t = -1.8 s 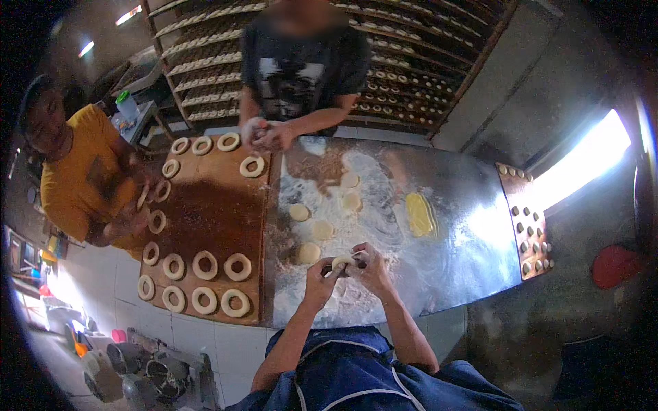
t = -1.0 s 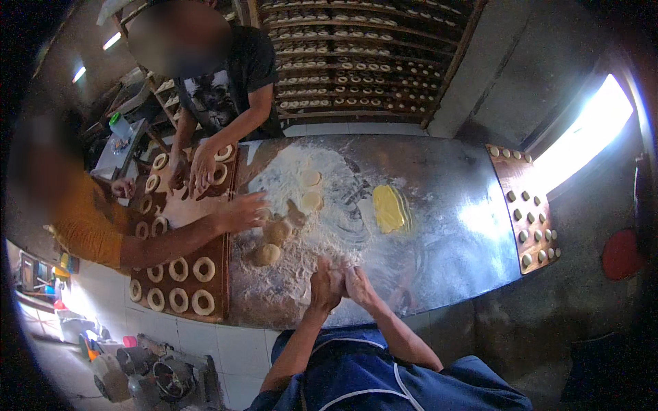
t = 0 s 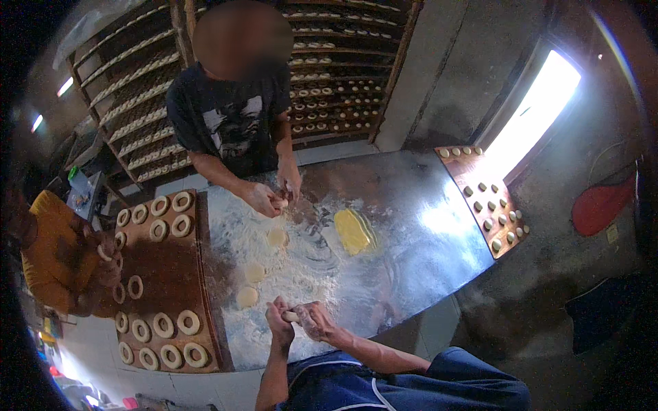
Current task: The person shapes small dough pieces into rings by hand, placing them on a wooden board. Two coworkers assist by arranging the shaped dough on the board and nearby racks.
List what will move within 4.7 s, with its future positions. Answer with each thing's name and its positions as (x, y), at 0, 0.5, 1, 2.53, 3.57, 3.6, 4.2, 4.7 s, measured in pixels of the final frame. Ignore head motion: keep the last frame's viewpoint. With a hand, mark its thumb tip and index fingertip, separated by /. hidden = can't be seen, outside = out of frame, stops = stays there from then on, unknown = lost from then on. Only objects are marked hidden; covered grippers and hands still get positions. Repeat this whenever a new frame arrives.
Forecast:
dough piece shaped into a ring: (292, 316) (258, 315) (188, 290) (182, 287) stops
dough piece shaped into a ring: hidden hidden hidden (282, 289) (278, 353) (278, 353) (289, 340) (280, 336)
left hand: (265, 298)/(283, 309) (245, 298)/(253, 302) (167, 283)/(181, 289) unknown
right hand: (293, 311)/(297, 315) (259, 318)/(254, 312) (186, 291)/(189, 277) (287, 286)/(278, 281) (288, 346)/(272, 328) (290, 348)/(271, 330) (280, 321)/(293, 343) (276, 320)/(277, 329)

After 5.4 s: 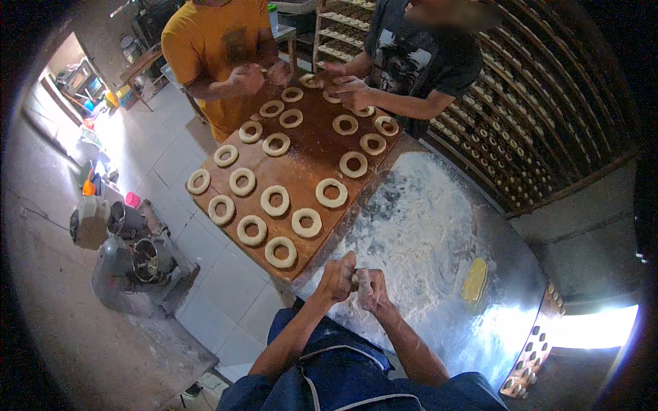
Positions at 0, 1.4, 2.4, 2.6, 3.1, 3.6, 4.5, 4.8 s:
dough piece shaped into a ring: (356, 278) (305, 164) (305, 164) (305, 164) (305, 164) (305, 164) hidden hidden
dough piece shaped into a ring: hidden hidden hidden hidden hidden (296, 258) (402, 286) (399, 287)
dough piece shaped into a ring: hidden hidden hidden hidden hidden (263, 233) (377, 296) (377, 294)
left hand: (362, 267)/(349, 269) (311, 239)/(308, 232) (461, 358)/(474, 341) (428, 298)/(432, 283) (254, 279)/(253, 274) (244, 240)/(241, 229) (374, 299)/(382, 285) (392, 298)/(392, 282)
right hand: (354, 271)/(353, 281) (385, 310)/(390, 301) (461, 323)/(440, 305) (469, 321)/(440, 308) (335, 295)/(333, 283) (311, 261)/(315, 243) (406, 288)/(412, 282) (402, 291)/(413, 291)

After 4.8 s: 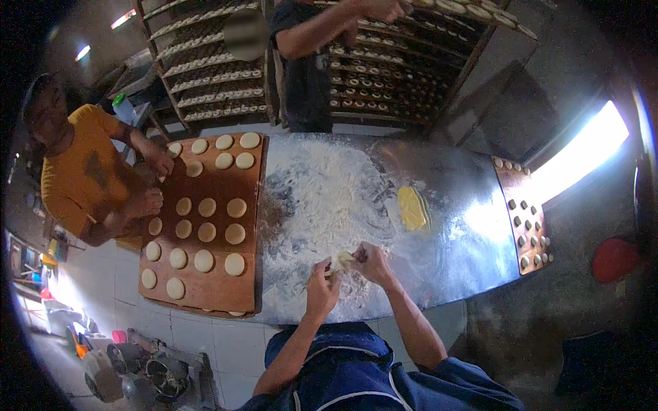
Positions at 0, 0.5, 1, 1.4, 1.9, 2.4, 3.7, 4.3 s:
dough piece shaped into a ring: (344, 261) (363, 266) (374, 263) (363, 274) (351, 289) (282, 312) (237, 294) (237, 294)
dough piece shaped into a ring: (234, 264) (234, 264) (234, 264) (234, 264) (234, 264) (234, 264) (306, 258) (333, 244)
dough piece shaped into a ring: (204, 260) (204, 260) (204, 260) (204, 260) (204, 260) (204, 260) (208, 262) (365, 248)
left hand: (340, 274)/(331, 262) (362, 267)/(359, 262) (357, 255)/(358, 254) (361, 260)/(359, 278) (345, 284)/(344, 283) (261, 303)/(273, 302) (211, 263)/(202, 257) (364, 252)/(361, 248)
right hand: (349, 262)/(359, 256) (367, 271)/(371, 253) (387, 255)/(372, 260) (362, 276)/(358, 273) (359, 289)/(346, 288) (281, 312)/(283, 314) (304, 263)/(307, 255) (368, 251)/(375, 239)

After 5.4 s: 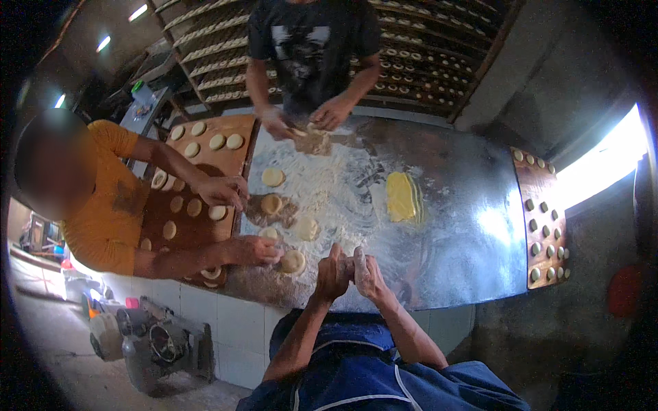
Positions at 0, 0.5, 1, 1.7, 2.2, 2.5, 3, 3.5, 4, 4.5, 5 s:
dough piece shaped into a ring: (305, 228) (305, 228) (305, 228) (305, 228) (305, 228) (305, 228) (315, 217) (319, 235) (348, 250) (344, 256) (322, 257)
dough piece shaped into a ring: (347, 266) (336, 268) (291, 262) (243, 258) (208, 235) (224, 239) (213, 237) stops
left hand: (345, 255)/(344, 262) (340, 257)/(332, 265) (288, 239)/(296, 254) (246, 241)/(252, 250) (204, 230)/(203, 230) (223, 234)/(221, 232) (278, 245)/(273, 237) (310, 248)/(302, 236) (349, 251)/(343, 241) (329, 249)/(333, 243) (318, 244)/(320, 255)
right hand: (350, 256)/(346, 262) (345, 253)/(338, 268) (303, 253)/(305, 266) (251, 250)/(263, 263) (223, 235)/(226, 208) (297, 251)/(304, 232) (309, 224)/(318, 215) (325, 238)/(330, 227) (356, 256)/(361, 232) (358, 238)/(349, 253) (326, 242)/(327, 264)

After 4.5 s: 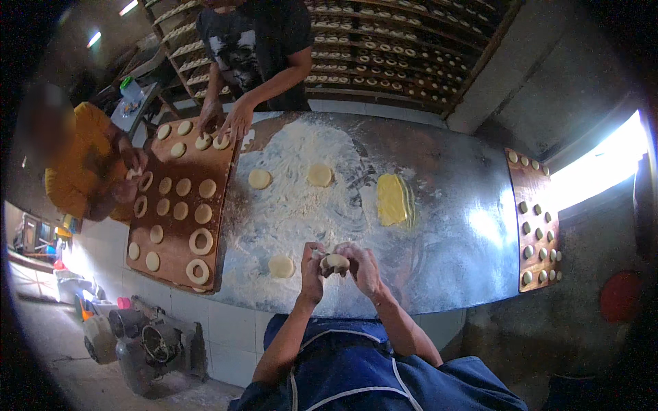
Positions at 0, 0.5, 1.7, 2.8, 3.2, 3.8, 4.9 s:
dough piece shaped into a ring: (281, 266) (281, 266) (281, 266) (281, 266) (269, 260) (283, 264) (328, 283)
dough piece shaped into a ring: (334, 263) (312, 264) (254, 277) (175, 269) (179, 263) (170, 264) (170, 264)
left hand: (318, 255)/(323, 250) (307, 250)/(309, 261) (256, 264)/(257, 269) (163, 266)/(171, 269) (175, 259)/(171, 258) (239, 280)/(236, 277) (325, 284)/(324, 273)
right hand: (348, 244)/(339, 260) (315, 249)/(316, 270) (253, 270)/(267, 279) (180, 267)/(182, 253) (269, 270)/(271, 250) (291, 268)/(291, 253) (346, 269)/(336, 270)

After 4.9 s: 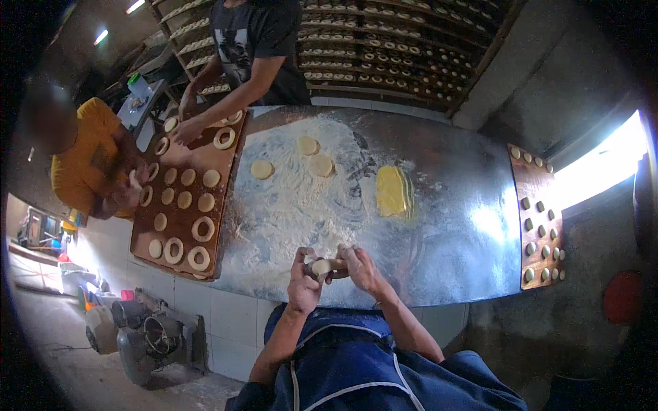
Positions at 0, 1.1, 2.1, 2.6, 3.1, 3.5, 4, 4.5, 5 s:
dough piece shaped into a ring: (324, 267) (298, 261) (215, 258) (186, 222) stops
left hand: (320, 268)/(320, 256) (293, 244)/(297, 258) (204, 248)/(217, 253) (177, 227)/(174, 223) (178, 252)/(170, 243) (184, 264)/(179, 256) (184, 248)/(176, 239) (186, 228)/(177, 222) (186, 223)/(183, 210)
right hand: (342, 254)/(333, 255) (303, 247)/(306, 261) (215, 255)/(219, 257) (195, 218)/(196, 196) (196, 246)/(190, 230) (193, 259)/(185, 245) (198, 268)/(187, 254) (209, 267)/(204, 255) (195, 227)/(193, 217)

